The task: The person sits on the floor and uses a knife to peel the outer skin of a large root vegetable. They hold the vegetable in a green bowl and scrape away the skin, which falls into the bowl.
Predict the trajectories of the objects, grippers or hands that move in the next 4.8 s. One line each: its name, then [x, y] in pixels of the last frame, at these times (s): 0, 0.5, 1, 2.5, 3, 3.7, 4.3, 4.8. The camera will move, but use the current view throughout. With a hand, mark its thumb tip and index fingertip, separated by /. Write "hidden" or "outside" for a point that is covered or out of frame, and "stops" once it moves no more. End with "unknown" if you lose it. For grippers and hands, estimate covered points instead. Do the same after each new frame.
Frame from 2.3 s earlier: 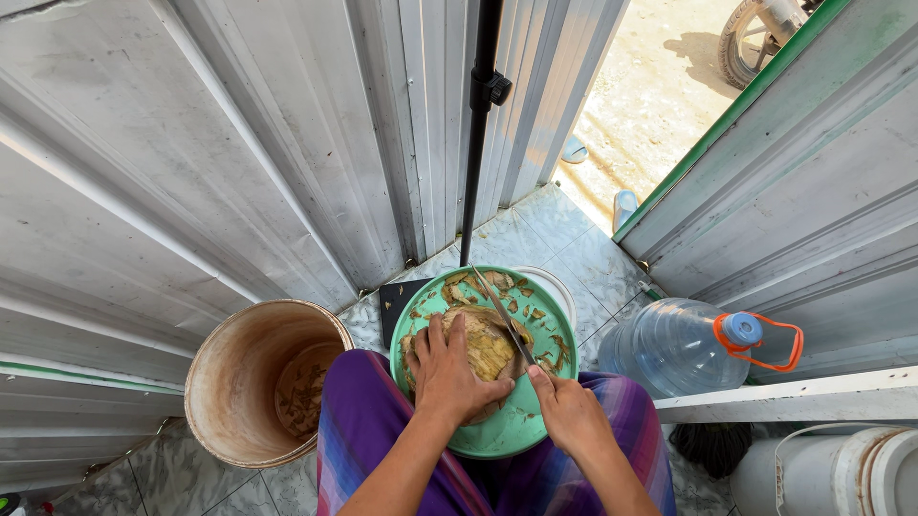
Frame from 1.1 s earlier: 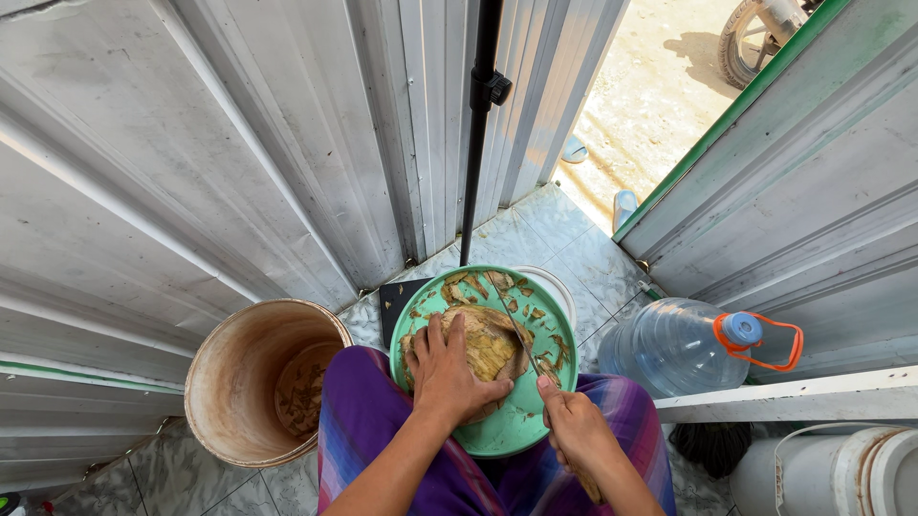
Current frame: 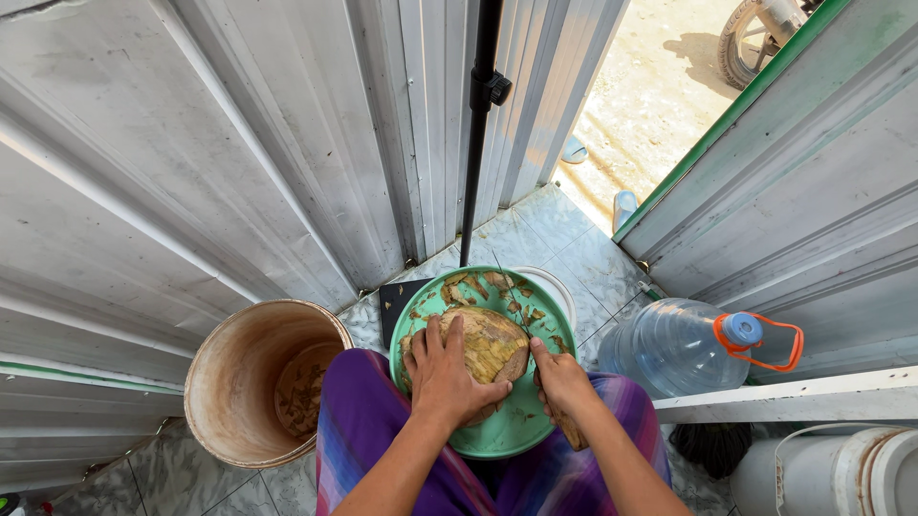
long knife with wooden handle: [528, 333] [509, 367] [502, 343] [501, 356] [501, 338] [489, 367] [481, 344] [499, 375]
left hand: [506, 391]/[454, 317] [507, 392]/[443, 317] [506, 386]/[444, 316] [494, 418]/[447, 315] [499, 423]/[447, 324] [506, 416]/[434, 325] [499, 415]/[430, 329] [505, 413]/[429, 330]
right hand: [534, 337]/[540, 385] [529, 393]/[551, 433] [518, 363]/[544, 395] [521, 379]/[547, 416] [520, 355]/[544, 390] [515, 394]/[550, 427] [497, 362]/[536, 393] [525, 402]/[560, 437]

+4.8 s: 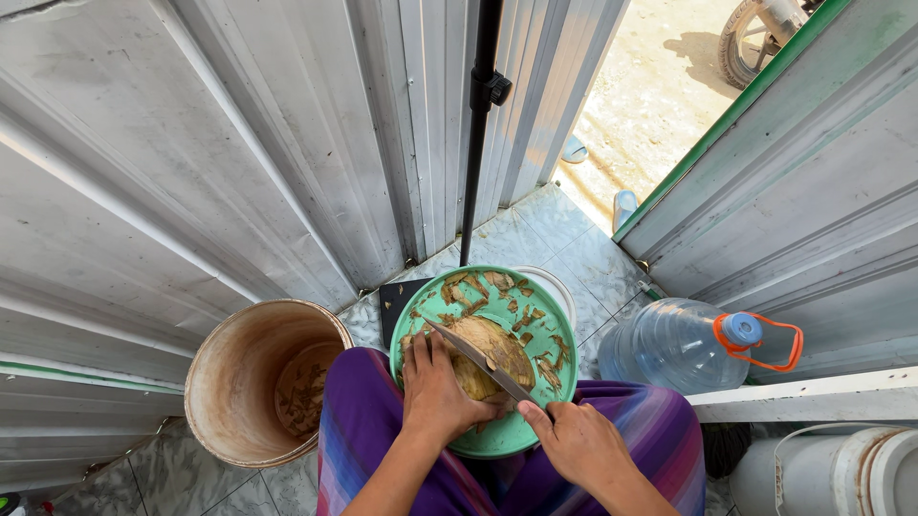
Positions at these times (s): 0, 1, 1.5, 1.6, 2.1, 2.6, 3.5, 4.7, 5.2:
long knife with wooden handle: [498, 376] [495, 363] [474, 332] [478, 329] [497, 357] [482, 331] [494, 341] [558, 344] [555, 348]
left hand: [504, 414]/[428, 331] [501, 410]/[428, 330] [498, 413]/[427, 329] [497, 416]/[426, 330] [496, 416]/[426, 328] [495, 418]/[428, 330] [496, 420]/[429, 330] [502, 421]/[511, 349] [464, 425]/[494, 315]
right hand: [524, 403]/[559, 438] [515, 386]/[548, 425] [493, 352]/[531, 389] [494, 347]/[530, 384] [521, 381]/[558, 421] [499, 347]/[533, 383] [516, 354]/[554, 399] [547, 399]/[557, 391] [550, 408]/[559, 401]

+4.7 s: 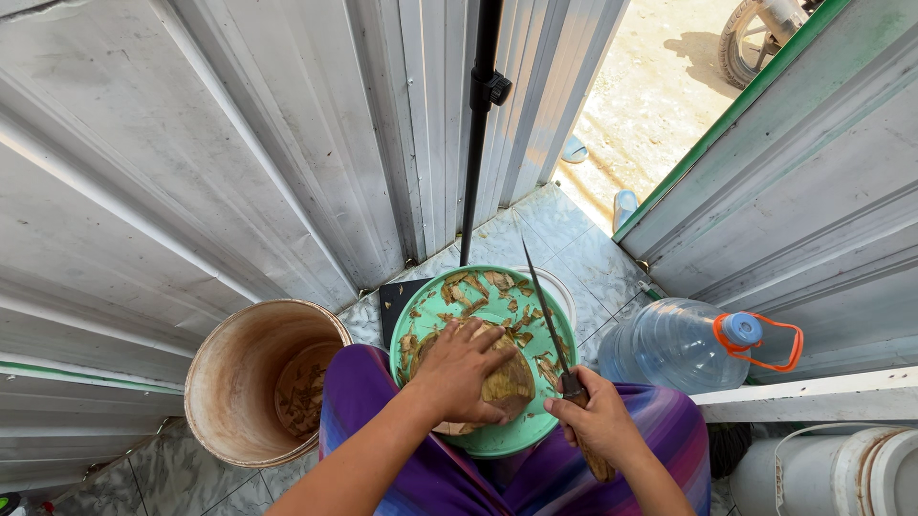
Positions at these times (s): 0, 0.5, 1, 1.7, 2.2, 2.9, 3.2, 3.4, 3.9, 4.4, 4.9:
large yellow-brown root vegetable: [478, 376] [466, 357] [456, 338] [474, 343] stops
long knife with wooden handle: [556, 344] [554, 347] [530, 344] [521, 320] [495, 344] [476, 325] [487, 334] [481, 315] [487, 325] [481, 313] [493, 305]
left hand: [500, 421]/[510, 349] [463, 425]/[493, 315] [512, 360]/[440, 297] [503, 375]/[444, 296] [498, 377]/[430, 290] stops
right hand: [545, 399]/[555, 391] [548, 408]/[557, 401] [531, 407]/[541, 398] [530, 377]/[541, 366] [527, 397]/[537, 381] [525, 359]/[522, 353] [537, 364]/[538, 360] [526, 340]/[521, 334] [533, 365]/[531, 355] [528, 353]/[522, 341] [531, 349]/[530, 337]

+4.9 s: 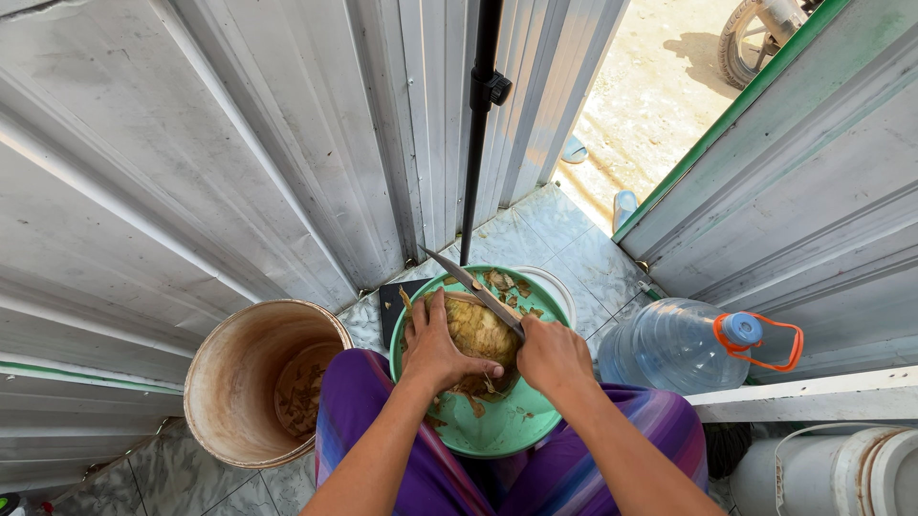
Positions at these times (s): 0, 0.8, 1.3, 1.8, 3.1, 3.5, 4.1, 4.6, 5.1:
long knife with wooden handle: [495, 305] [492, 348] [496, 340] [496, 331] [522, 321] [502, 362] [501, 352] [498, 340] [501, 332]
right hand: [533, 349]/[532, 337] [524, 402]/[534, 389] [532, 389]/[538, 379] [538, 375]/[539, 366] [542, 375]/[551, 368] [530, 420]/[538, 409] [531, 405]/[540, 392] [532, 387]/[538, 375] [538, 382]/[543, 369]

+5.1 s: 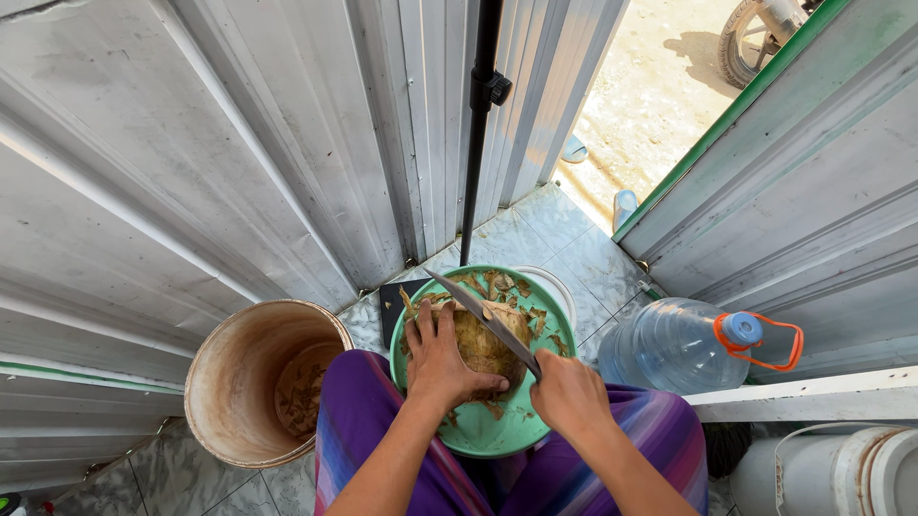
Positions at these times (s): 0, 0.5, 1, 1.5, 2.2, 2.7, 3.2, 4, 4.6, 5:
large yellow-brown root vegetable: [473, 347] [473, 346] [472, 348] [473, 348] [474, 349] [473, 348] [473, 348] [475, 353] [474, 358] [482, 368]
long knife with wooden handle: [502, 333] [506, 338] [490, 320] [502, 319] [522, 338] [512, 321] [522, 329] [548, 359] stops
left hand: [503, 392]/[448, 302] [503, 392]/[448, 303] [501, 391]/[447, 302] [502, 391]/[444, 299] [503, 392]/[446, 301] [502, 390]/[445, 302] [503, 390]/[445, 302] [505, 376]/[427, 326] [513, 383]/[439, 318] [513, 370]/[427, 333]
right hand: [540, 383]/[545, 370] [544, 390]/[548, 378] [535, 366]/[531, 354] [542, 367]/[540, 357] [557, 382]/[558, 382] [550, 371]/[546, 370] [548, 380]/[551, 372] [547, 417]/[553, 408] [539, 416]/[545, 408] [543, 417]/[557, 417]

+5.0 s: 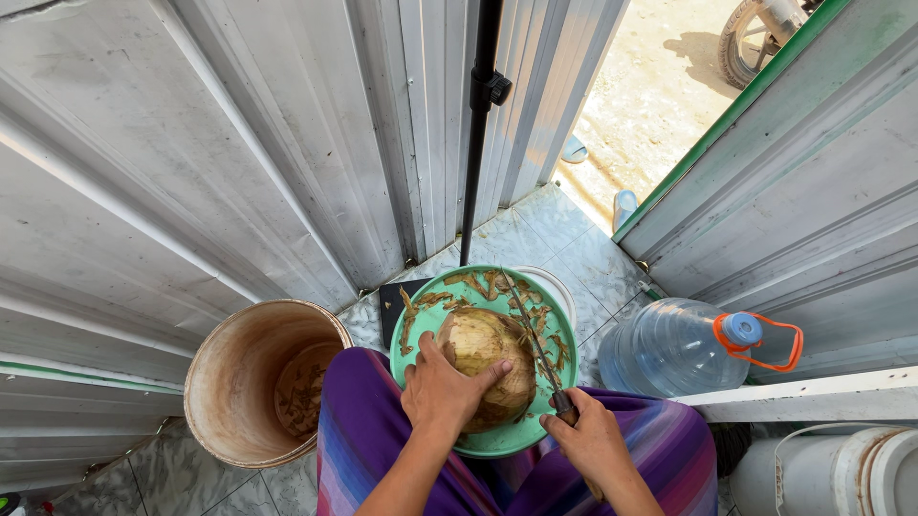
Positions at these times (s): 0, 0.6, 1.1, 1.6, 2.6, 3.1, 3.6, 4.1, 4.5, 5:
long knife with wooden handle: [542, 358] [511, 370] [512, 358] [494, 345] [500, 344] [490, 319] [497, 324] [513, 336] [547, 356] [587, 358]
left hand: [514, 370]/[428, 333] [515, 409]/[446, 316] [513, 405]/[446, 314] [513, 406]/[447, 313] [515, 406]/[444, 316] [513, 405]/[444, 315] [514, 403]/[444, 316] [514, 405]/[446, 316] [515, 403]/[447, 313] [542, 342]/[535, 341]
right hand: [543, 417]/[557, 417] [548, 424]/[554, 408] [548, 408]/[549, 390] [545, 394]/[543, 382] [537, 399]/[539, 389] [523, 378]/[522, 370] [530, 382]/[531, 375] [541, 386]/[545, 375] [553, 402]/[563, 396] [570, 409]/[578, 412]

